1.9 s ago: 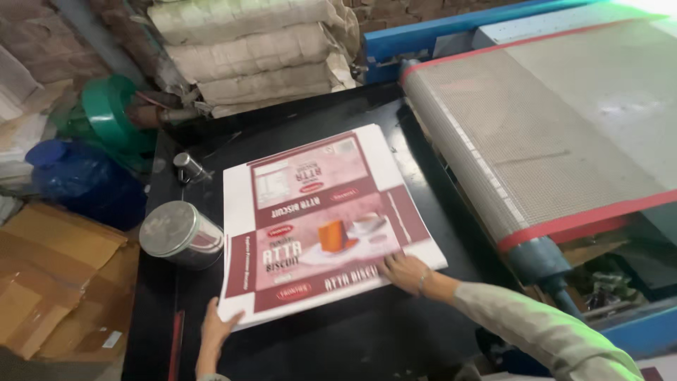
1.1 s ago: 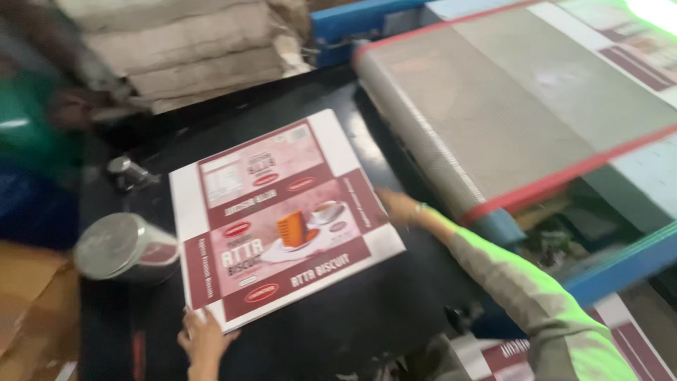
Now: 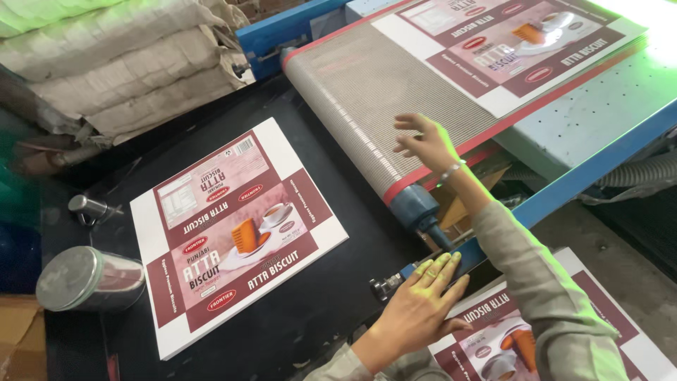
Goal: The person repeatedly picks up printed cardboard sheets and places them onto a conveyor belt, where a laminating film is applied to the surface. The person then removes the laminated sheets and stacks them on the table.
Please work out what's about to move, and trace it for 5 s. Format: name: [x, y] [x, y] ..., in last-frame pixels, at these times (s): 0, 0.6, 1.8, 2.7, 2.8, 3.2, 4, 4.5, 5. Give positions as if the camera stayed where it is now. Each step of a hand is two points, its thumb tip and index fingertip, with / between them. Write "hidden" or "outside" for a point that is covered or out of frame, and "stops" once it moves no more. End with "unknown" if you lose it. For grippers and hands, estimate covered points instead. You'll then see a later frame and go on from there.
printed biscuit box sheet: [502, 37] [502, 37] [293, 144] [220, 219] [221, 221] [221, 224] [230, 218] stops
left hand: [472, 328]/[463, 275] [490, 303]/[468, 248] [215, 243]/[214, 235] [182, 344]/[157, 323] [180, 348]/[156, 322] [191, 353]/[158, 329] [298, 273]/[277, 267] [289, 275]/[273, 270] [287, 274]/[276, 272]
right hand: [402, 137]/[398, 116] [392, 100]/[386, 97] [371, 182]/[360, 163] [331, 233]/[330, 206] [330, 233]/[330, 206] [324, 223]/[319, 196] [388, 133]/[387, 111] [385, 134]/[384, 113] [396, 133]/[396, 108]

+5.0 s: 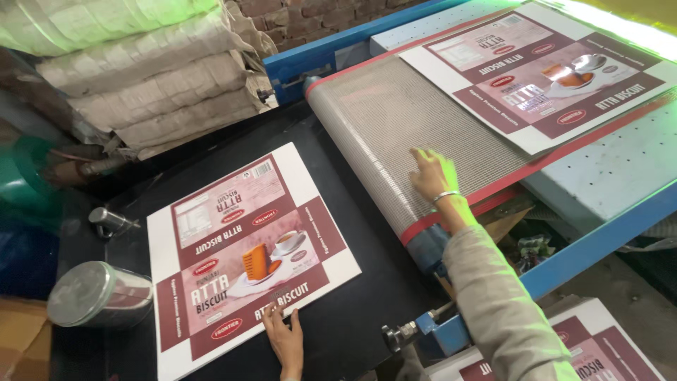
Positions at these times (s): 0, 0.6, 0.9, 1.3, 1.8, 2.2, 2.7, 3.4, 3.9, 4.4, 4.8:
printed biscuit box sheet: [540, 74] [481, 94] [366, 164] [288, 194] [211, 253] [226, 248] [233, 252] [240, 249] [240, 249] [240, 249] hidden
printed biscuit box sheet: hidden hidden hidden hidden hidden hidden [460, 43] [460, 43] [534, 77] [417, 164] [260, 227]
left hand: [296, 310]/[284, 306] [316, 286]/[314, 278] [302, 261]/[315, 253] [266, 296]/[271, 283] [164, 363]/[161, 357] [182, 379]/[164, 356] outside/[163, 357] [311, 300]/[286, 270] [326, 270]/[314, 251] [314, 247]/[329, 250] [182, 329]/[182, 316]
right hand: [414, 173]/[415, 148] [443, 166]/[441, 166] [332, 275]/[322, 260] [300, 315]/[275, 300] [328, 290]/[311, 280] [339, 272]/[339, 244] [340, 265]/[335, 234] [458, 174]/[466, 148] [518, 158]/[523, 145] [346, 264]/[338, 252] [330, 273]/[309, 259]

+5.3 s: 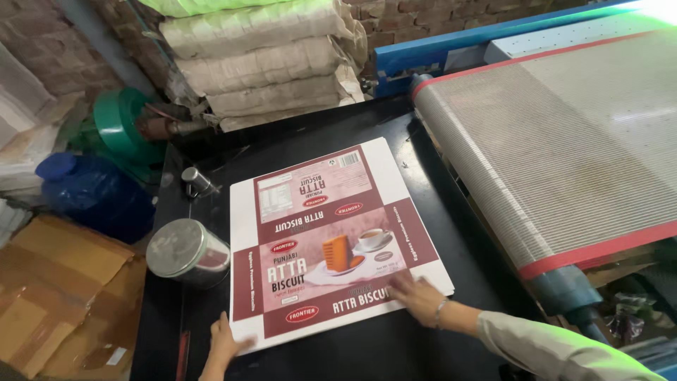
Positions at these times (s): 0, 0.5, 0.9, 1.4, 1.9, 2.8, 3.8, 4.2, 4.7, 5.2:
printed biscuit box sheet: hidden hidden hidden hidden hidden hidden outside outside outside [625, 183]
left hand: [254, 336]/[232, 313] [258, 349]/[241, 310] [283, 353]/[253, 307] [391, 312]/[367, 288] [373, 314]/[351, 301] [373, 311]/[352, 300] [372, 312]/[351, 302] [372, 312]/[352, 300] [382, 312]/[354, 296] [424, 289]/[428, 271]
right hand: [415, 309]/[391, 285] [424, 289]/[418, 241] [465, 223]/[468, 188] [548, 200]/[549, 183] [550, 197]/[549, 183] [551, 195]/[547, 185] [579, 189]/[575, 180] [626, 190]/[640, 176] [653, 194]/[676, 183] [462, 255]/[460, 252]

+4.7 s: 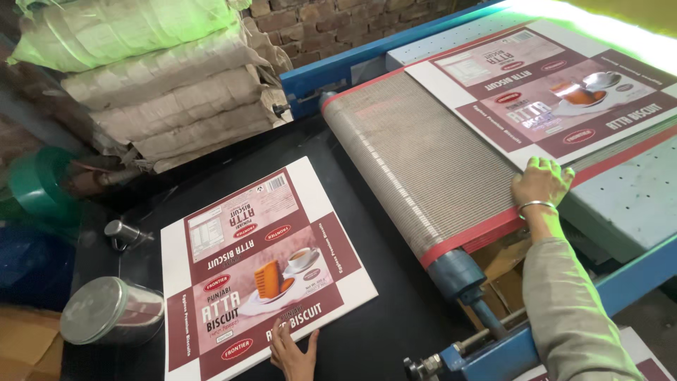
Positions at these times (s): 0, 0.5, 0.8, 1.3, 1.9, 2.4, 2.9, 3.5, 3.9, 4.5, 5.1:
printed biscuit box sheet: [545, 90] [439, 180] [341, 211] [249, 267] stops
printed biscuit box sheet: hidden hidden hidden hidden [574, 83] [574, 83] [574, 83] [574, 83] [551, 102] [382, 203] [270, 254]
left hand: [316, 332]/[287, 322] [329, 304]/[338, 284] [258, 323]/[263, 313] [173, 380]/[173, 376] outside/[169, 362] outside/[176, 358] [332, 329]/[309, 316] [320, 340]/[308, 333] [324, 334]/[307, 323] [275, 303]/[283, 291] [185, 358]/[188, 348]
right hand: [520, 174]/[534, 161] [357, 265]/[356, 262] [327, 319]/[301, 301] [351, 309]/[330, 296] [354, 296]/[358, 254] [355, 243]/[350, 213] [466, 195]/[471, 177] [522, 183]/[534, 165] [531, 179]/[530, 177] [339, 319]/[325, 304] [328, 322]/[308, 309]

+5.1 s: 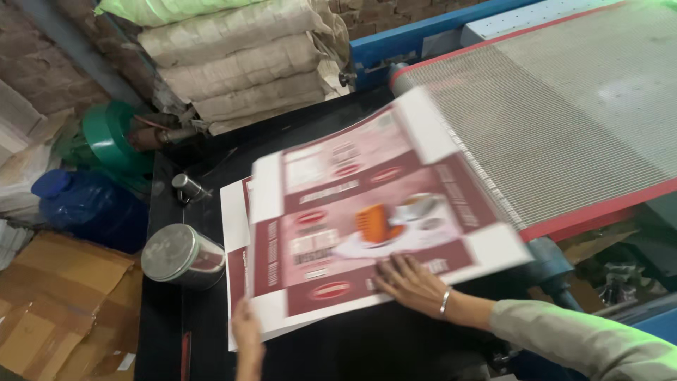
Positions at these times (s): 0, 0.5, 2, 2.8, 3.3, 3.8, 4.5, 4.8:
printed biscuit box sheet: [360, 212] [310, 221] [325, 233] [325, 233] hidden hidden hidden hidden
printed biscuit box sheet: hidden [628, 17] outside [470, 167] [317, 220] stops
left hand: [249, 304]/[250, 296] [229, 318]/[220, 310] [381, 319]/[367, 282] [364, 263]/[371, 257] [232, 310]/[232, 304] [256, 353]/[230, 312] [301, 341]/[266, 302] [373, 309]/[348, 283]
right hand: [396, 287]/[377, 272] [404, 272]/[391, 257] [593, 174]/[616, 147] [402, 290]/[386, 272] [400, 277]/[379, 262] [410, 257]/[409, 229] [429, 203]/[425, 175] [546, 168]/[544, 153]

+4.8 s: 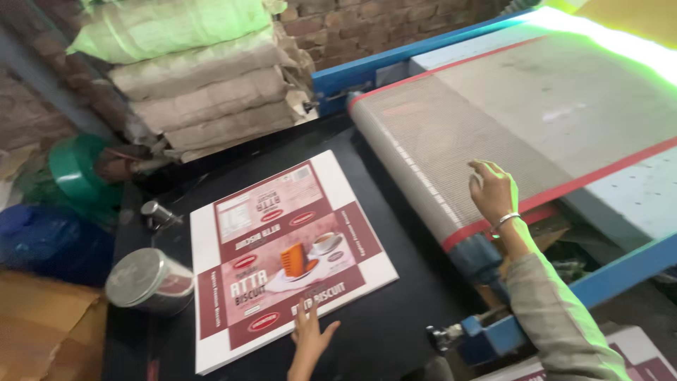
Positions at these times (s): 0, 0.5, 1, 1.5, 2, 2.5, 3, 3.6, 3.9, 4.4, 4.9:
printed biscuit box sheet: hidden hidden [665, 66] [665, 66] [665, 66] [665, 66] [559, 81] [320, 197] [263, 237] [260, 231] [257, 237]
left hand: [337, 323]/[312, 300] [340, 314]/[321, 303] [338, 314]/[323, 305] [337, 314]/[328, 308] [334, 313]/[326, 310] [334, 312]/[328, 309] [338, 303]/[331, 297] [258, 331]/[266, 308] [218, 331]/[220, 326] outside/[207, 339] [214, 364]/[198, 333]
right hand: [469, 176]/[467, 163] [470, 179]/[465, 174] [463, 184]/[457, 179] [464, 185]/[457, 181] [492, 178]/[491, 166] [533, 168]/[537, 152] [521, 159]/[521, 164] [352, 291]/[333, 277] [360, 276]/[343, 262] [379, 291]/[364, 241] [381, 285]/[360, 243]

